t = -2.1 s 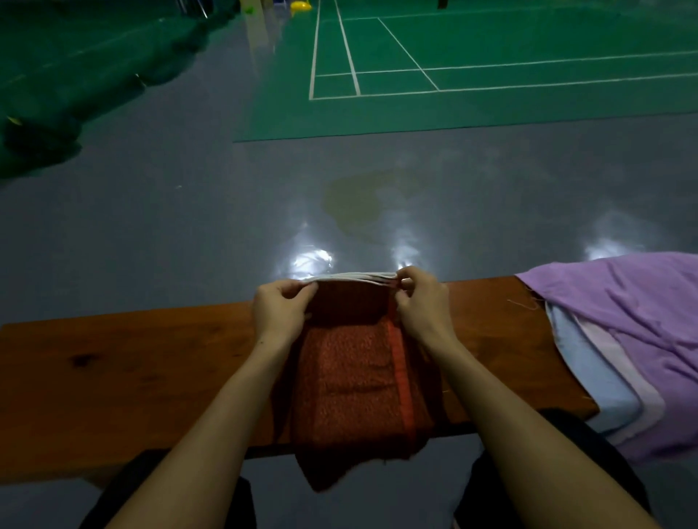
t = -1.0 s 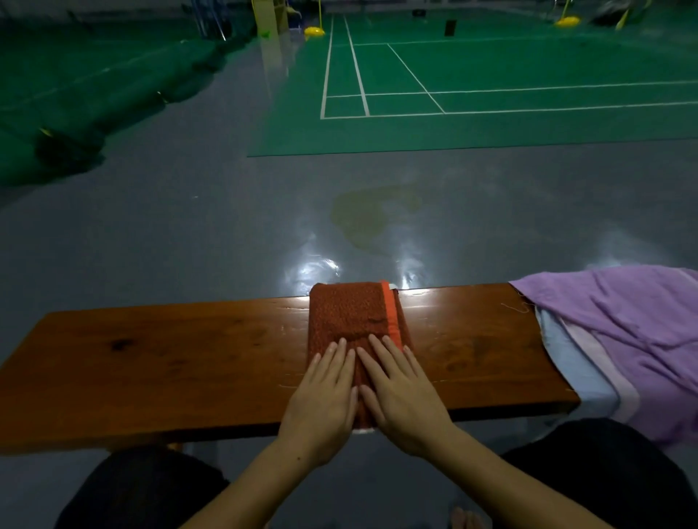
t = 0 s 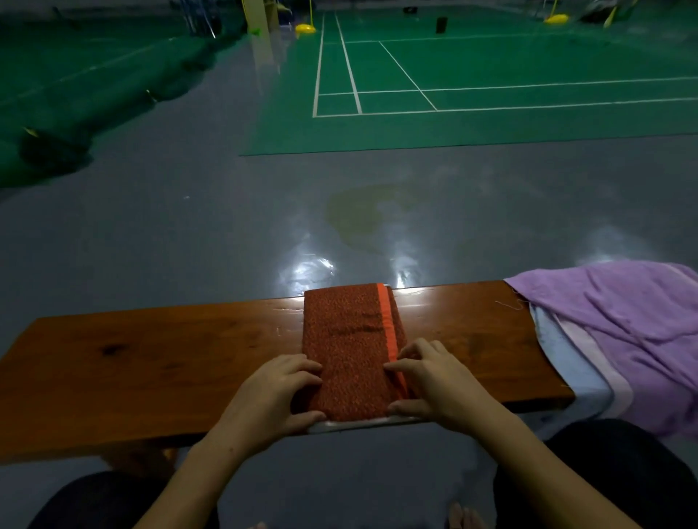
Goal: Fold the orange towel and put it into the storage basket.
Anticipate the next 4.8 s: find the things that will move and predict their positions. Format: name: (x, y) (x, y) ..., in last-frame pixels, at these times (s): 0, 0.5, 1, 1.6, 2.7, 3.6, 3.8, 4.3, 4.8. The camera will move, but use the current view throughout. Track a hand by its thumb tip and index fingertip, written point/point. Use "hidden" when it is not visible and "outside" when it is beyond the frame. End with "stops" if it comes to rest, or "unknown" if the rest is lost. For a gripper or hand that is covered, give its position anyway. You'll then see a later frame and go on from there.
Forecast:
orange towel: (352, 354) (352, 341) (359, 347) (358, 356) (361, 349) (359, 346) (359, 348) (359, 337) (358, 352)
left hand: (325, 417)/(325, 379) (323, 382)/(322, 378) (335, 411)/(332, 347) (321, 321)/(323, 318) (317, 315)/(306, 309) (341, 367)/(336, 341) (337, 399)/(338, 355) (328, 362)/(332, 339) (321, 340)/(314, 348)
right hand: (388, 406)/(383, 358) (386, 382)/(392, 372) (393, 358)/(395, 362) (398, 324)/(391, 325) (401, 308)/(411, 294) (390, 354)/(389, 322) (388, 390)/(385, 340) (392, 360)/(388, 331) (393, 340)/(402, 338)

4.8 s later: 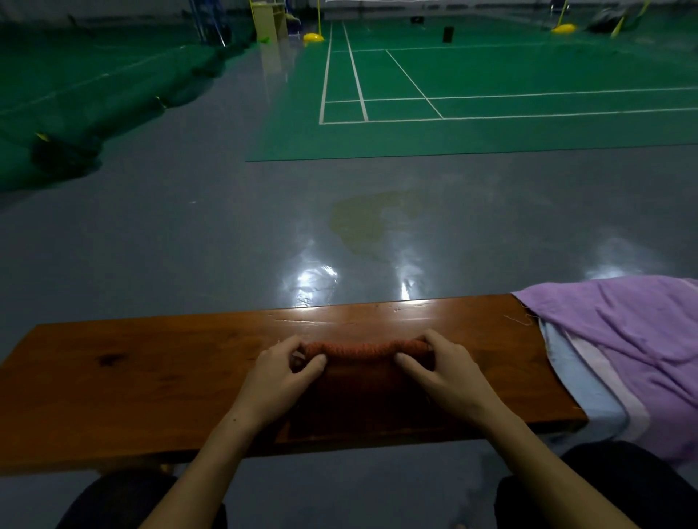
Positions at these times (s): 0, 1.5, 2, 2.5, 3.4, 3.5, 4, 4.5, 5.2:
orange towel: (361, 369) (340, 398) (323, 347) (161, 391) outside outside outside outside hidden
left hand: (323, 355)/(315, 363) (328, 351)/(305, 359) (313, 320)/(307, 319) (191, 326)/(185, 319) outside outside outside outside outside
right hand: (397, 356)/(406, 354) (358, 391)/(380, 390) (342, 368)/(346, 356) (276, 371)/(277, 339) outside outside outside outside outside

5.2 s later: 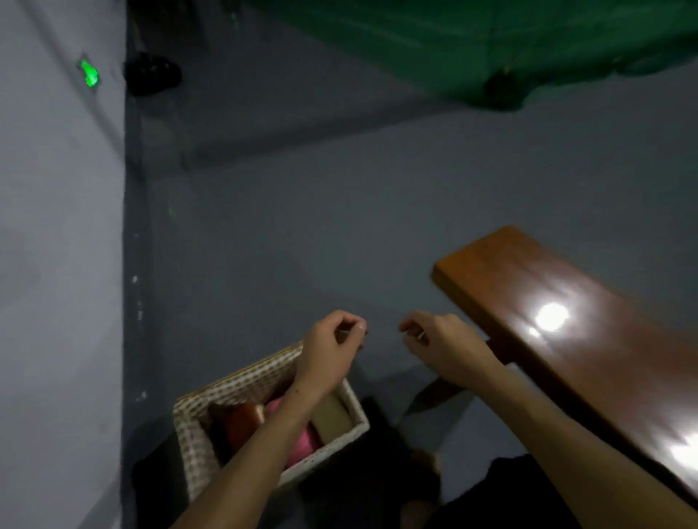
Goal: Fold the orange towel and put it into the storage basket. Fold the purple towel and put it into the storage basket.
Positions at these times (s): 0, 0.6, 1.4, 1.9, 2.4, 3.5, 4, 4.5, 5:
left hand: (360, 324)/(364, 329) outside unknown
right hand: (406, 334)/(401, 328) outside unknown

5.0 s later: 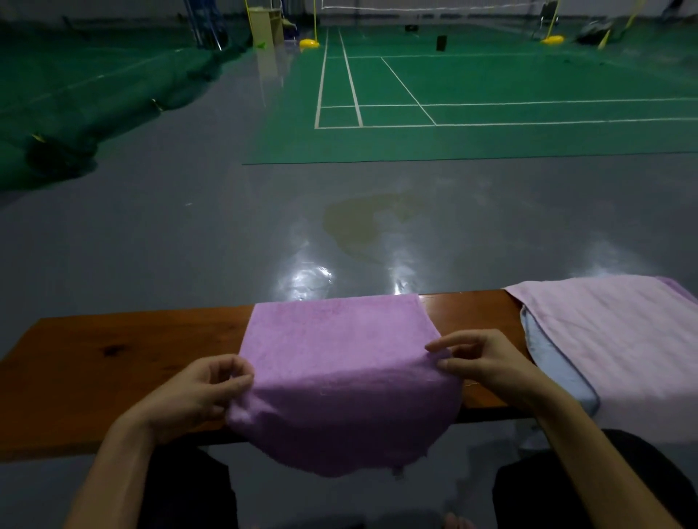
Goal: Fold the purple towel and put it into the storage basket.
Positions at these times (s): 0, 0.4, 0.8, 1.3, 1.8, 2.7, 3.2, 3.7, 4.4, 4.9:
purple towel: (344, 373) (328, 377) (332, 367) (322, 332) (336, 331) (349, 379) (339, 361) (336, 365) (336, 365) (328, 368)
left hand: (257, 377)/(251, 383) (224, 350)/(233, 348) (199, 277)/(203, 246) (187, 201)/(174, 163) (183, 178)/(177, 183) (241, 263)/(228, 283) (257, 268)/(254, 277) (313, 344)/(300, 326) (327, 356)/(327, 350) (387, 343)/(388, 340)
right hand: (440, 365)/(429, 350) (445, 325)/(436, 314) (449, 280)/(448, 249) (459, 204)/(472, 173) (479, 213)/(480, 221) (437, 271)/(457, 277) (395, 271)/(408, 275) (370, 342)/(373, 331) (423, 363)/(445, 357) (404, 356)/(412, 351)

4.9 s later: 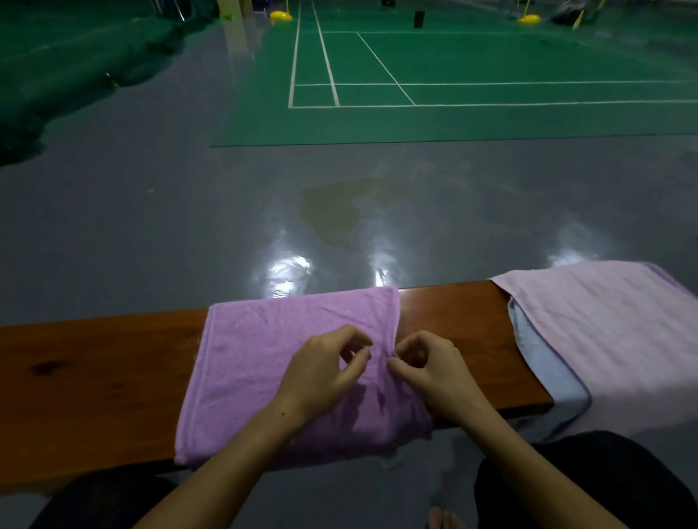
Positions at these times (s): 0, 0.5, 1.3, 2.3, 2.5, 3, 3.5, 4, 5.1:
purple towel: (303, 376) (297, 376) (301, 386) (298, 380) (303, 380) (308, 365) (314, 354) (327, 402) (319, 382)
left hand: (368, 350)/(369, 346) (367, 354)/(389, 350) (325, 344)/(334, 347) (284, 339)/(279, 338) (288, 324)/(284, 322) (285, 289)/(275, 281) (212, 221)/(214, 195) (254, 264)/(247, 259) (277, 321)/(278, 312)
right hand: (386, 362)/(395, 356) (374, 381)/(386, 351) (389, 384)/(382, 373) (365, 335)/(362, 326) (368, 332)/(369, 323) (376, 291)/(377, 289) (392, 240)/(390, 235) (369, 278)/(380, 280) (356, 317)/(356, 305)

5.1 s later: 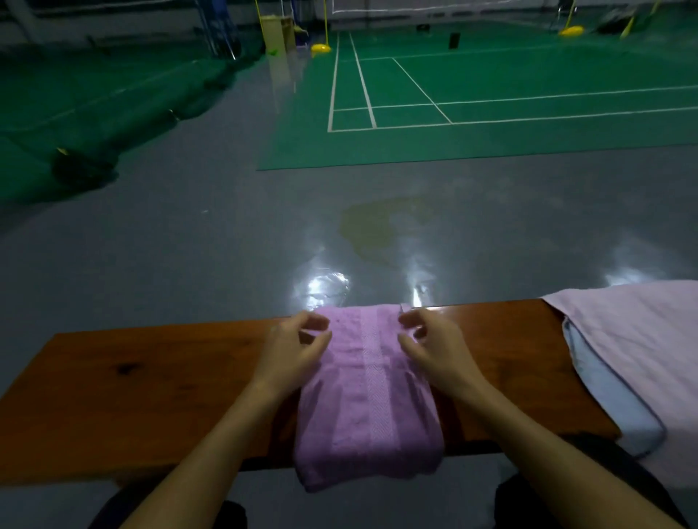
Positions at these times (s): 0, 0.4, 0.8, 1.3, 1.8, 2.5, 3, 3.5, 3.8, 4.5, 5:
purple towel: (366, 395) (362, 382) (362, 378) (365, 386) (369, 386) (361, 370) (377, 422) (373, 406) (372, 397) (363, 398) (355, 394)
left hand: (327, 333)/(327, 324) (353, 413)/(350, 378) (356, 385)/(342, 349) (332, 431)/(330, 391) (321, 474)/(323, 442) (312, 415)/(313, 395) (324, 409)/(323, 383) (318, 357)/(322, 357) (315, 349)/(318, 347) (319, 369)/(309, 347) (343, 400)/(330, 351)
right hand: (402, 332)/(401, 320) (368, 410)/(365, 374) (362, 383)/(363, 343) (401, 396)/(403, 351) (402, 439)/(396, 400) (410, 417)/(415, 412) (409, 397)/(407, 410) (405, 408)/(403, 341) (410, 343)/(409, 335) (403, 343)/(411, 327) (372, 389)/(374, 347)

